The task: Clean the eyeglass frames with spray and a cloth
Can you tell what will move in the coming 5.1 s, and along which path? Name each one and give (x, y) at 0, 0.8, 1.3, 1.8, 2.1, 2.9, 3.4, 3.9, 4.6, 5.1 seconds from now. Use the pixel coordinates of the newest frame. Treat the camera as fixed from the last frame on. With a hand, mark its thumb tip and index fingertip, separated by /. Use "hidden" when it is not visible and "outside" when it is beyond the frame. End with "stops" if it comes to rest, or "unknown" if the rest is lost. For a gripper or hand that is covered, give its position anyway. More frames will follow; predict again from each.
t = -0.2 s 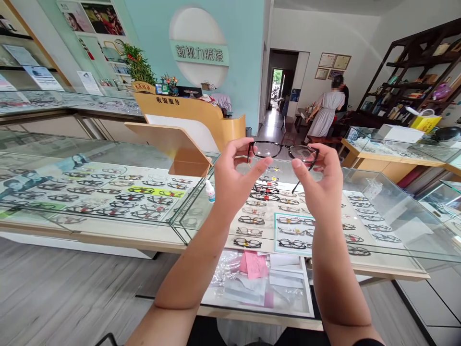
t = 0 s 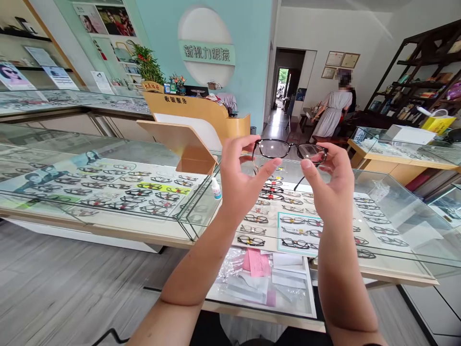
right hand: (302, 164)/(315, 146) (301, 163)/(324, 138) (301, 162)/(328, 141) (300, 162)/(319, 141) (302, 163)/(321, 142) (303, 162)/(321, 144) (301, 162)/(312, 149) stops

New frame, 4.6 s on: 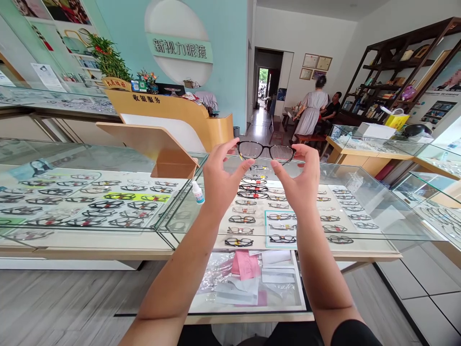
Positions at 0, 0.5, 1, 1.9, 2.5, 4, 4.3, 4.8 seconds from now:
black round eyeglasses with red accents: (266, 151) (266, 151) (266, 152) (266, 152) (259, 154) (257, 194) stops
left hand: (252, 159)/(241, 141) (256, 160)/(242, 142) (256, 160)/(242, 142) (255, 161)/(241, 142) (253, 163)/(234, 144) (257, 202)/(247, 186) (258, 202)/(250, 187) (259, 203)/(251, 186)
right hand: (275, 162)/(291, 147) (276, 161)/(290, 146) (276, 162)/(290, 145) (276, 162)/(287, 147) (270, 164)/(285, 144) (271, 195)/(268, 194) (267, 199)/(264, 199) (264, 200)/(263, 202)

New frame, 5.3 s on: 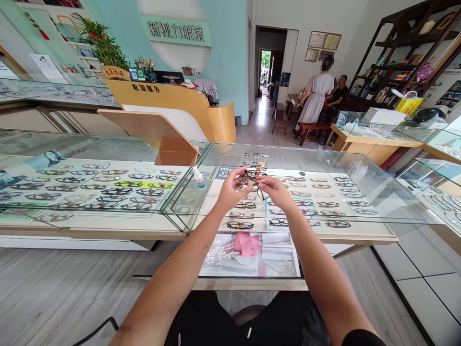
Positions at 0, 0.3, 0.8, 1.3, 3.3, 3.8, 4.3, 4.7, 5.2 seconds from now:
thin dark eyeglasses with yellow tag: hidden hidden hidden hidden hidden (264, 134) (241, 171) (244, 178) (246, 183)
left hand: (253, 187)/(246, 169) (253, 187)/(245, 168) (254, 185)/(255, 186) (250, 180)/(249, 182) unknown
right hand: (257, 184)/(257, 186) (256, 184)/(257, 186) (261, 179)/(259, 180) (259, 182)/(257, 178) (273, 185)/(284, 179) stops

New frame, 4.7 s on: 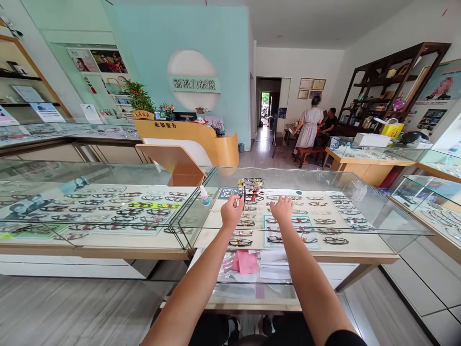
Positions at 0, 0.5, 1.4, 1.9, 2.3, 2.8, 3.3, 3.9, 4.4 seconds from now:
thin dark eyeglasses with yellow tag: (243, 193) (245, 197) (253, 194) (252, 190) (253, 188) (249, 186) (248, 192) (251, 192) (254, 192)
left hand: (242, 198)/(240, 202) (244, 198)/(242, 203) (253, 195)/(251, 197) (252, 191)/(251, 193) (247, 187)/(246, 190) (242, 186)/(241, 189) (246, 194)/(246, 196) (250, 198)/(248, 200) (250, 197)/(251, 200)
right hand: (273, 202)/(281, 197) (273, 202)/(281, 197) (253, 193)/(255, 197) (254, 191)/(255, 194) (262, 190)/(265, 195) (260, 192)/(262, 199) (250, 202)/(251, 193) (255, 200)/(255, 192) (251, 202)/(250, 199)

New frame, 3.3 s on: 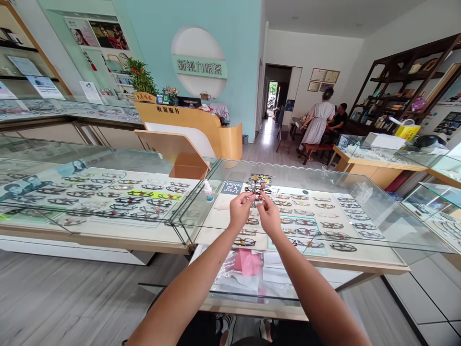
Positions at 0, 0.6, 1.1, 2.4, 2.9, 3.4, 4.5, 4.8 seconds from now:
thin dark eyeglasses with yellow tag: (256, 192) (260, 192) (263, 192) (261, 194) (256, 197) (264, 199) (268, 196) (268, 196)
small white spray bottle with blue label: (208, 191) (208, 191) (208, 191) (234, 198) (242, 202) (248, 205) (206, 193) (207, 194)
left hand: (256, 194)/(254, 196) (259, 199)/(256, 201) (259, 198)/(260, 201) (228, 181)/(237, 199) (243, 187)/(246, 205) (251, 193)/(250, 212) (212, 196)/(203, 188) (224, 195)/(225, 186)
right hand: (259, 203)/(259, 193) (264, 201)/(263, 193) (259, 203)/(258, 199) (259, 202)/(253, 201) (254, 205)/(246, 208) (264, 198)/(256, 198) (267, 199)/(261, 199) (268, 199)/(262, 199)

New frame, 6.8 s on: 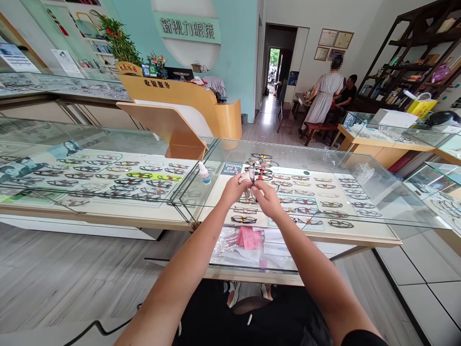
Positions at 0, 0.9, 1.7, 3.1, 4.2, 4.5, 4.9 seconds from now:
thin dark eyeglasses with yellow tag: (256, 178) (258, 179) (266, 178) (255, 182) stops
beige cleaning cloth: (244, 181) (243, 183) (258, 184) (239, 173) (249, 173) stops
right hand: (253, 187)/(248, 189) (256, 182)/(249, 185) (267, 177)/(260, 178) (257, 181)/(249, 187) (258, 179)/(249, 184) (258, 179)/(250, 186) (256, 180)/(250, 189)

